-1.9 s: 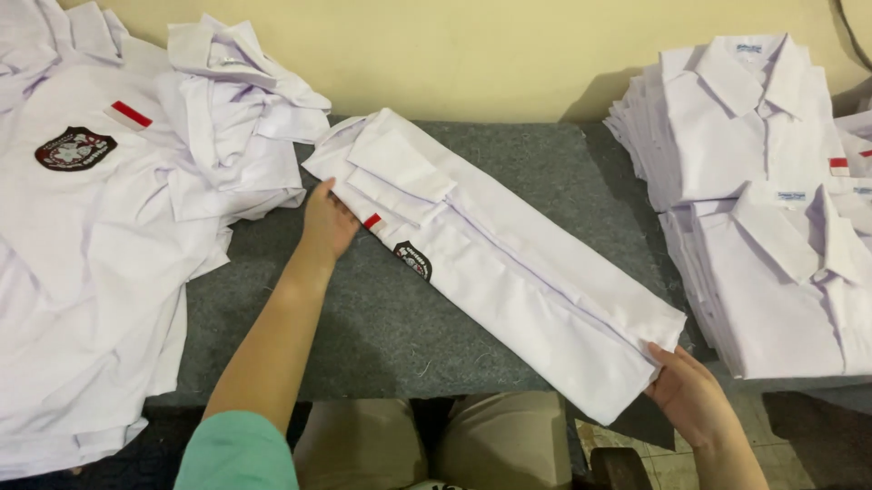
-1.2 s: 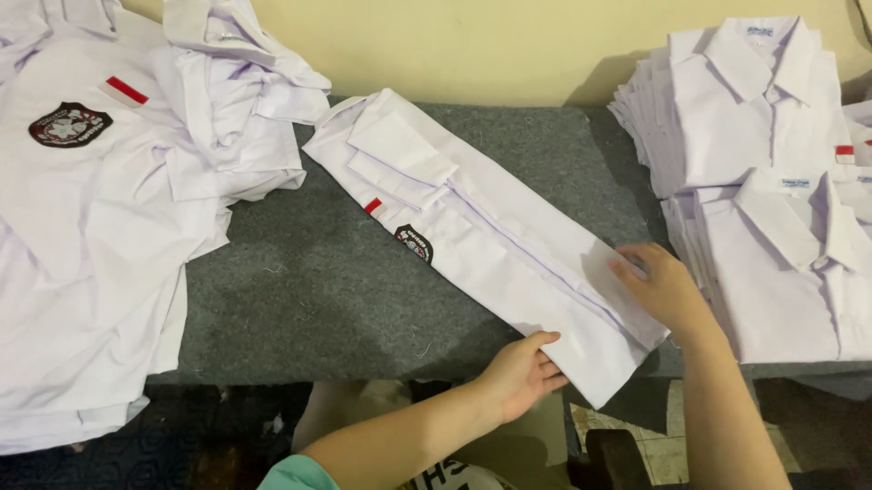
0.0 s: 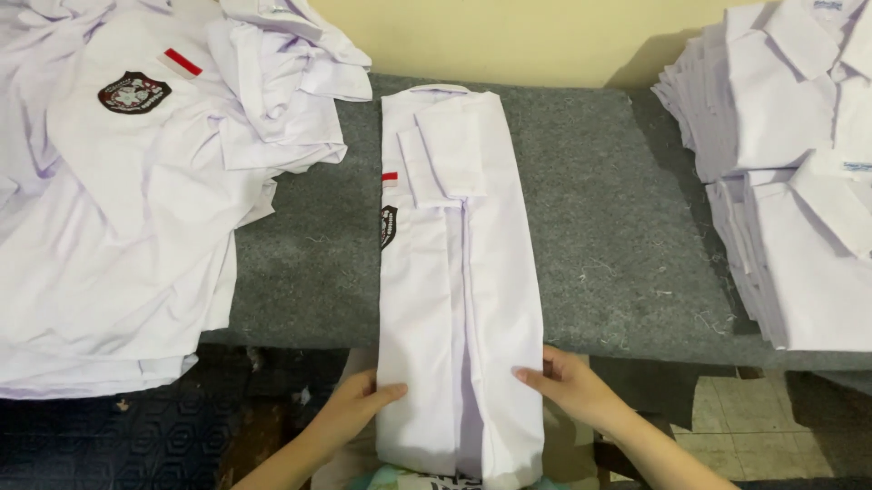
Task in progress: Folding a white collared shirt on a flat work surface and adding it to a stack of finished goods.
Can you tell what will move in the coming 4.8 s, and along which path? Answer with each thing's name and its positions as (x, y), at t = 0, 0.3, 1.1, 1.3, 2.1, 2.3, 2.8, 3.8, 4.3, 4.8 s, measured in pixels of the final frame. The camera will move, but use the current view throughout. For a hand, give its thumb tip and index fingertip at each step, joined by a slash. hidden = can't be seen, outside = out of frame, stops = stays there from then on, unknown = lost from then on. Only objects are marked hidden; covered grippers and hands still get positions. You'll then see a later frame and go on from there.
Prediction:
white collared shirt with badge: (459, 272) (462, 273) (457, 261) (462, 263) (463, 242) (463, 241) (461, 256) (461, 230) stops
left hand: (406, 384)/(411, 378) (395, 346)/(410, 349) (397, 235)/(388, 231) (403, 139)/(378, 143) (428, 95)/(421, 66) (463, 95)/(463, 75) (458, 84)/(455, 91) (449, 223)/(449, 189) (415, 367)/(441, 330) (397, 341)/(434, 339)
right hand: (518, 371)/(508, 360) (530, 343)/(515, 344) (529, 207)/(524, 213) (510, 139)/(523, 140) (510, 102)/(529, 87) (467, 90)/(475, 71) (467, 103)/(472, 90) (459, 220)/(466, 187) (489, 359)/(472, 316) (521, 355)/(487, 334)

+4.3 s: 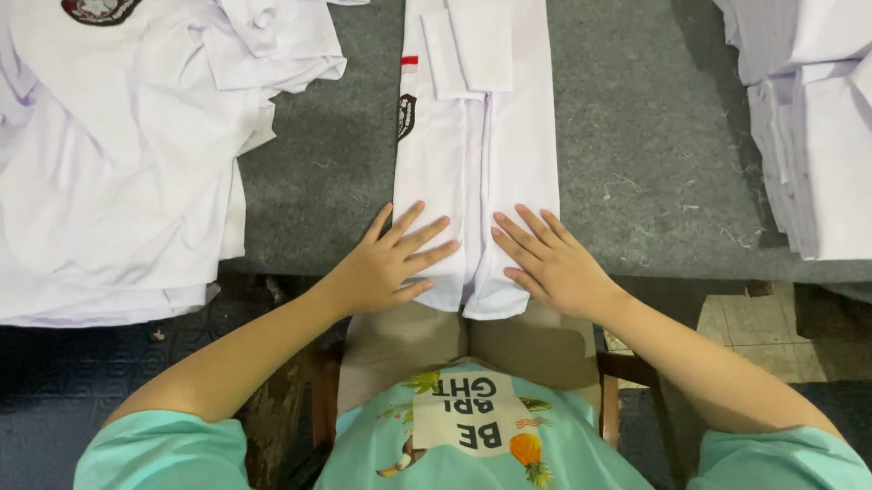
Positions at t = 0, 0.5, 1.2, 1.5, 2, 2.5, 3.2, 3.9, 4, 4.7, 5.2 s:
left hand: (432, 285)/(457, 247) (412, 260)/(450, 256) (412, 285)/(451, 280) (419, 279)/(459, 243) (468, 241)/(439, 238) (457, 235)/(448, 227) (451, 238)/(465, 208) (442, 229)/(444, 190) (425, 206)/(414, 165) (420, 202)/(399, 159) (432, 221)/(424, 176)
right hand: (506, 274)/(489, 232) (538, 271)/(504, 250) (539, 282)/(502, 267) (524, 245)/(508, 235) (472, 230)/(471, 226) (480, 223)/(476, 220) (493, 254)/(487, 202) (483, 246)/(477, 235) (480, 239)/(471, 217) (462, 258)/(461, 264) (456, 271)/(461, 273)

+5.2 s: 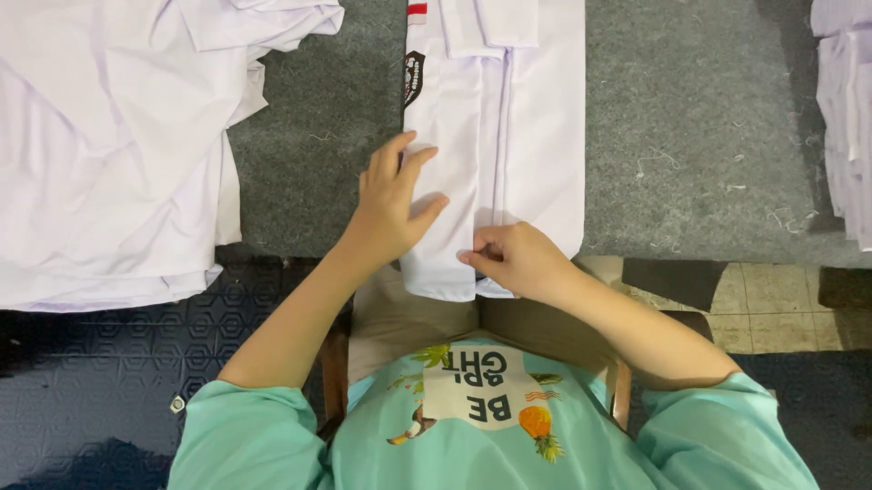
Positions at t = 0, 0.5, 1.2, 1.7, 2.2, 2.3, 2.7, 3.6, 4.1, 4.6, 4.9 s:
left hand: (442, 201)/(434, 152) (481, 260)/(484, 186) (401, 255)/(453, 217) (420, 245)/(457, 237) (435, 291)/(469, 283) (431, 298)/(466, 286) (426, 180)/(440, 209) (433, 154)/(427, 131) (408, 223)/(403, 203) (419, 215)/(415, 212) (415, 221)/(411, 208)
right hand: (468, 257)/(473, 257) (516, 194)/(524, 151) (536, 268)/(529, 209) (559, 260)/(531, 235) (542, 301)/(511, 266) (545, 308)/(516, 266) (564, 199)/(553, 209) (552, 178)/(559, 139) (582, 236)/(584, 205) (600, 214)/(602, 205) (592, 222)/(590, 212)

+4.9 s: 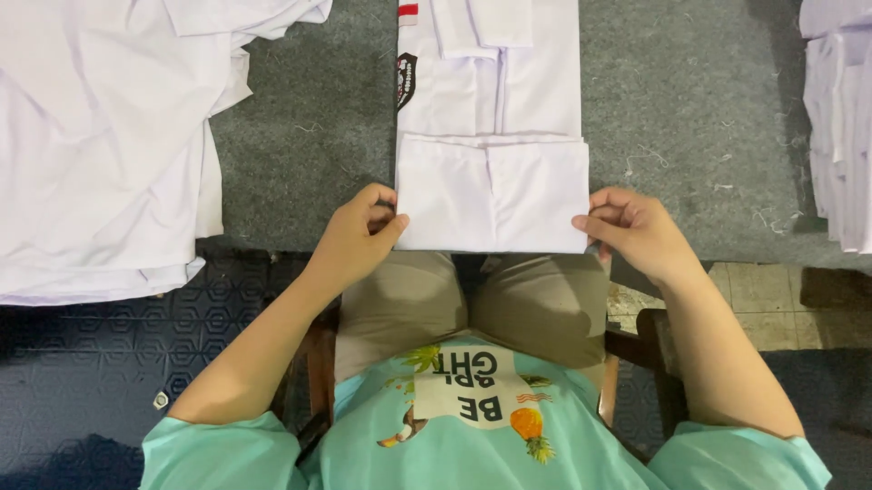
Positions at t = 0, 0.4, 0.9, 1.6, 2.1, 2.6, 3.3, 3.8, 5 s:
left hand: (403, 222)/(399, 208) (415, 164)/(404, 134) (413, 111)/(418, 88) (411, 243)/(392, 227) (418, 233)/(395, 223) (427, 243)/(397, 215) (414, 222)/(396, 195) (414, 205)/(425, 200) (475, 148)/(488, 118)
right hand: (580, 225)/(579, 215) (576, 170)/(577, 157) (571, 118)/(578, 121) (592, 238)/(592, 202) (577, 224)/(584, 218) (573, 250)/(594, 170) (571, 219)/(609, 154) (573, 208)/(590, 160) (506, 198)/(499, 180)

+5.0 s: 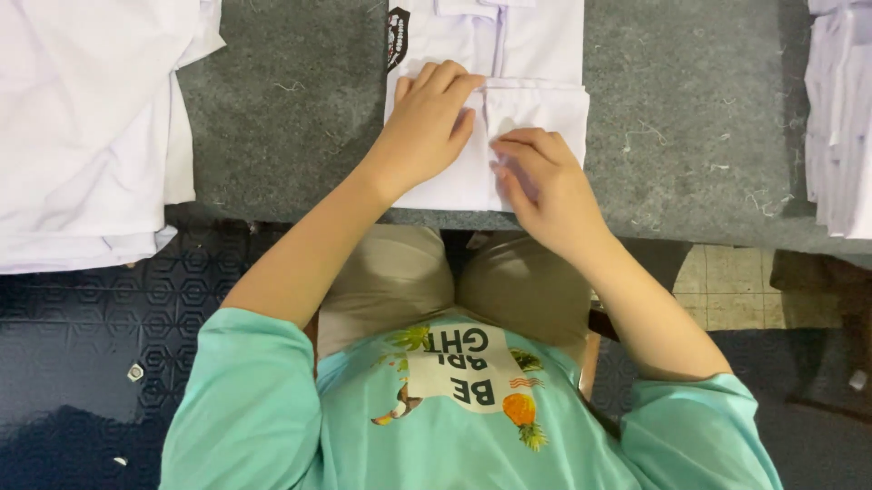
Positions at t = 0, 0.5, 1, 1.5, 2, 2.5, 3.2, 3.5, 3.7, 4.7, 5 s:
left hand: (468, 114)/(482, 82) (466, 104)/(469, 94) (483, 141)/(490, 133) (484, 171)/(482, 121) (472, 156)/(458, 94) (394, 92)/(393, 87) (394, 86)/(401, 77) (385, 82)/(393, 68) (385, 81)/(397, 62) (402, 91)/(400, 78) (428, 116)/(413, 68)
right hand: (500, 169)/(493, 150) (493, 164)/(486, 127) (526, 146)/(511, 126) (490, 170)/(483, 120) (506, 152)/(531, 93) (576, 113)/(579, 124) (572, 100)/(574, 106) (580, 96)/(570, 98) (584, 92)/(575, 76) (575, 99)/(571, 81) (588, 105)/(589, 90)

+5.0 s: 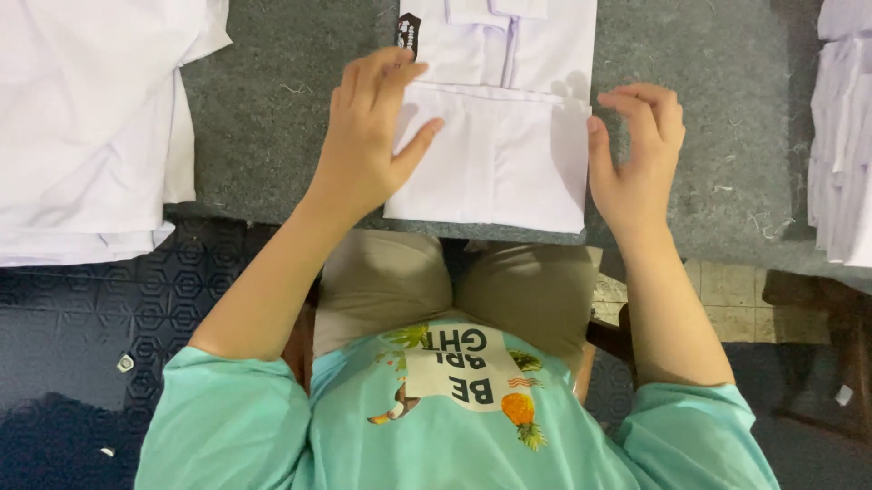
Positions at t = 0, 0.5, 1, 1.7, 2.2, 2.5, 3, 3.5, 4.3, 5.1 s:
white collared shirt with badge: (495, 64) (491, 66) (491, 71) (494, 68) (490, 88) (488, 104) (492, 102) (488, 140) (488, 29) (487, 39)
left hand: (436, 121)/(423, 72) (467, 239)/(487, 188) (457, 241)/(485, 195) (397, 218)/(425, 192) (392, 230)/(420, 196) (383, 254)/(418, 224) (382, 184)/(424, 153) (388, 237)/(409, 222) outside/(390, 15) outside
right hand: (599, 117)/(601, 102) (498, 229)/(481, 194) (499, 237)/(477, 212) (567, 223)/(552, 203) (568, 244)/(543, 210) (564, 254)/(542, 225) (578, 199)/(560, 161) (591, 247)/(573, 217) (572, 9)/(571, 40) outside/(572, 24)

